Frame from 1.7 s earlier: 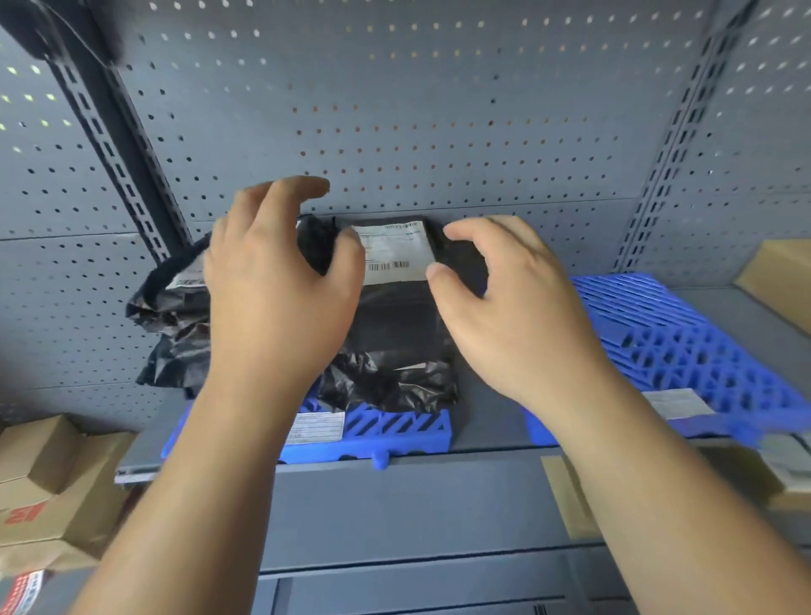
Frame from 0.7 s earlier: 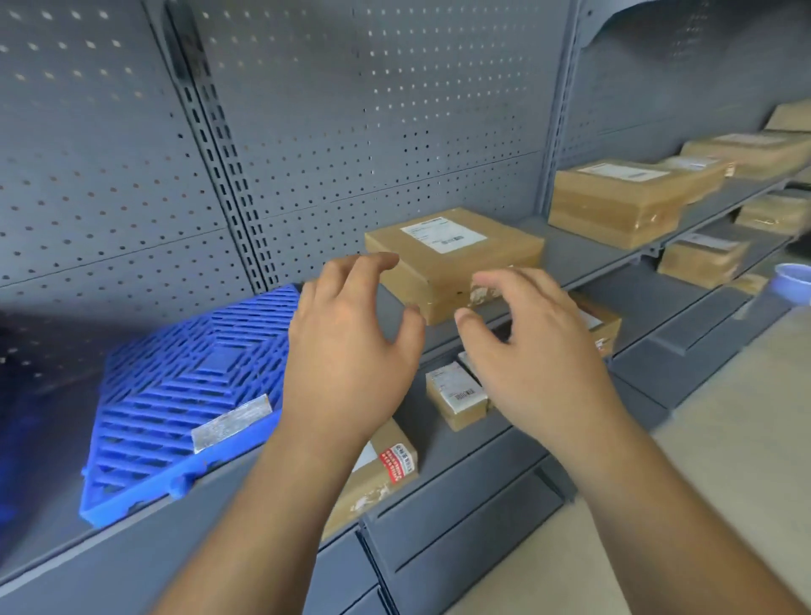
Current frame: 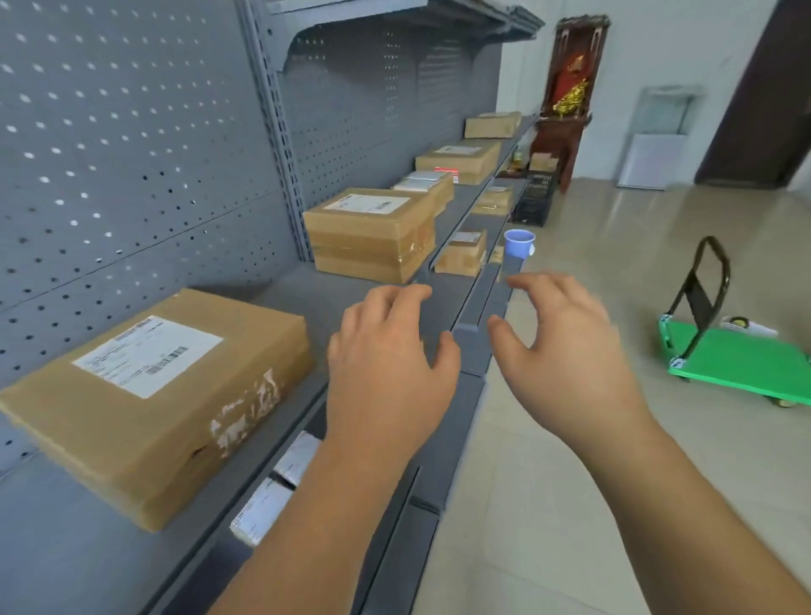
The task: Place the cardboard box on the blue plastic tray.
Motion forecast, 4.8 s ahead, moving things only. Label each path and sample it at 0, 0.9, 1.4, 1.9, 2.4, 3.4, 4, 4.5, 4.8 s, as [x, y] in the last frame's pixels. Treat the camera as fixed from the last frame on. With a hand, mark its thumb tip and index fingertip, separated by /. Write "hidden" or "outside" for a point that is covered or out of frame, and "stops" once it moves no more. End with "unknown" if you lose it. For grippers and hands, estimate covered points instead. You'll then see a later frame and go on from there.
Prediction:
small cardboard box with white label: [419, 193] [419, 193] [419, 193] [419, 193] [419, 193] [419, 189] [426, 186] [458, 163] [492, 161]
small cardboard box with white label: [436, 185] [436, 185] [436, 185] [436, 185] [436, 185] [433, 180] [446, 170] [467, 146] [496, 137]
left hand: [444, 332]/[427, 290] [611, 207]/[603, 188] [570, 175]/[565, 162] [532, 162]/[524, 152] [477, 171]/[462, 162] [448, 185]/[422, 178] [453, 182]/[430, 171] [484, 158]/[469, 140] [516, 156]/[507, 134]
right hand: [495, 319]/[507, 281] [640, 223]/[648, 202] [591, 185]/[600, 170] [544, 168]/[547, 156] [490, 168]/[482, 157] [434, 175]/[427, 176] [454, 170]/[445, 166] [478, 147]/[458, 137] [508, 139]/[484, 125]

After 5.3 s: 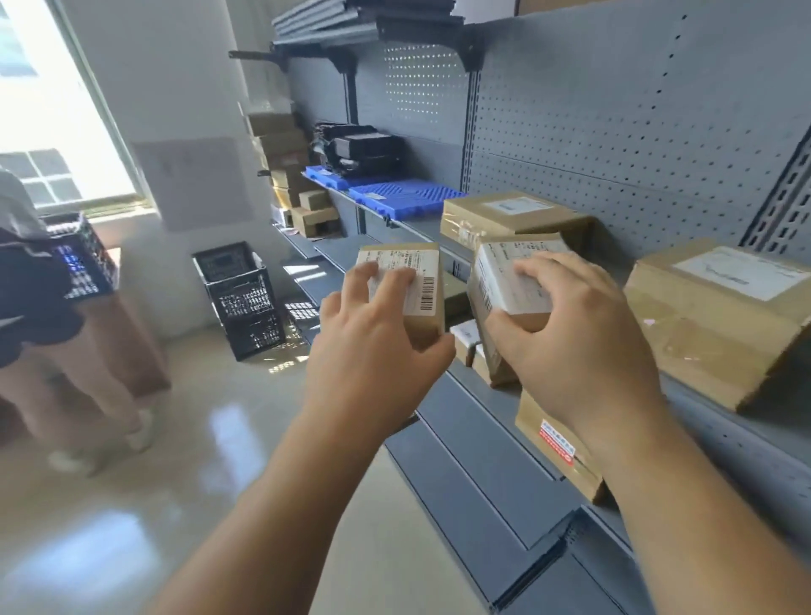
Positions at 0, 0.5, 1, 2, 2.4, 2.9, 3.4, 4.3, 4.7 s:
small cardboard box with white label: [403, 292] [267, 303] [248, 259] [247, 190] [303, 159] [374, 151] [400, 164] stops
small cardboard box with white label: [520, 297] [349, 288] [314, 243] [291, 185] [331, 155] [403, 157] [422, 176] [423, 181] [422, 183]
left hand: [450, 334]/[415, 268] [304, 321]/[273, 281] [285, 262]/[252, 236] [261, 192]/[248, 175] [314, 163]/[305, 145] [371, 157]/[372, 139] [388, 167]/[400, 152] stops
right hand: [498, 304]/[517, 259] [331, 296]/[341, 268] [305, 246]/[305, 226] [277, 181]/[285, 172] [319, 150]/[329, 142] [383, 144]/[396, 136] [397, 159]/[414, 151] [398, 162]/[415, 155] [397, 165]/[415, 158]

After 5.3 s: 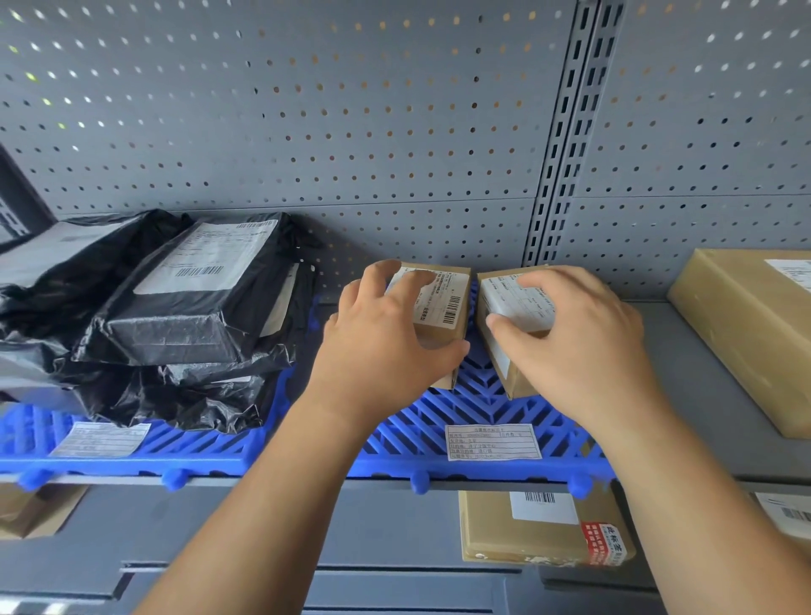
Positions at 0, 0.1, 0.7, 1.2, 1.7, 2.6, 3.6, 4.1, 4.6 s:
small cardboard box with white label: [432, 313] [431, 314] [442, 346] stops
small cardboard box with white label: [517, 323] [517, 324] [537, 337] stops
small cardboard box with white top: [788, 516] [788, 516] [788, 516] [788, 516] [788, 516] [788, 516] [750, 498] [734, 499] [775, 522]
small cardboard box with white top: hidden hidden hidden hidden [795, 498] [795, 498] [799, 495] [786, 491] outside
left hand: [467, 341]/[431, 271] [465, 341]/[428, 270] [452, 364]/[420, 289] [516, 402]/[486, 316] outside outside [809, 545]/[739, 482] [786, 543]/[733, 489] outside/[770, 507]
right hand: [494, 313]/[517, 281] [494, 314]/[516, 283] [501, 353]/[530, 312] [603, 417]/[634, 368] outside outside [798, 515]/[810, 489] [777, 517]/[787, 482] outside

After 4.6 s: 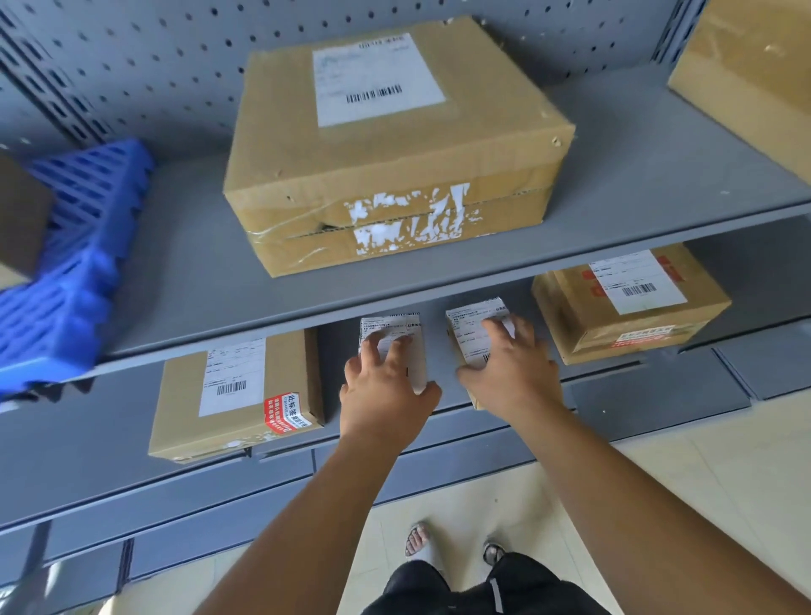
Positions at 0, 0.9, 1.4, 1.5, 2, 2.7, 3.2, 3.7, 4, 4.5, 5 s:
small cardboard box with white top: [393, 351] [257, 522] outside outside outside outside outside outside outside outside outside
small cardboard box with white top: [480, 336] [433, 407] outside outside outside outside outside outside outside stops
left hand: [434, 381]/[406, 336] outside/[267, 499] outside outside outside outside outside outside outside outside outside
right hand: [460, 368]/[484, 328] [429, 551]/[432, 375] unknown

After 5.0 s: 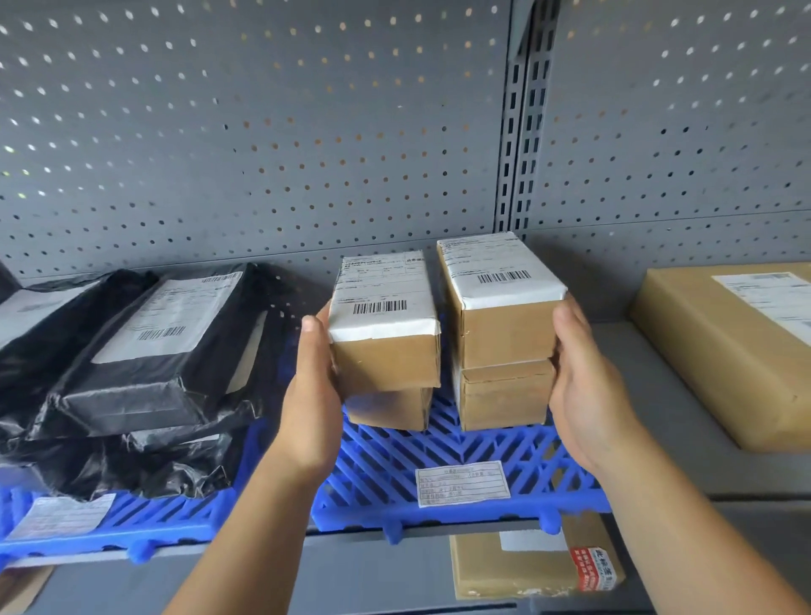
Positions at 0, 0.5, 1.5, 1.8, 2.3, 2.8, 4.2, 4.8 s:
small cardboard box with white label: [389, 406] [414, 406] [417, 393] [422, 383] stops
small cardboard box with white top: [385, 321] [402, 320] [409, 304] [406, 303] [419, 300] stops
small cardboard box with white top: [501, 298] [504, 298] [505, 297] [504, 295] [512, 265] stops
left hand: [316, 314]/[364, 295] [410, 370]/[373, 300] [413, 357]/[374, 295] [413, 365]/[364, 291] [367, 380]/[303, 291] outside outside outside
right hand: [555, 304]/[529, 275] [536, 302]/[531, 275] [544, 301]/[534, 275] [557, 295]/[556, 260] [537, 308]/[562, 237] [104, 387]/[169, 293] [139, 353]/[176, 324] [113, 343]/[190, 306]

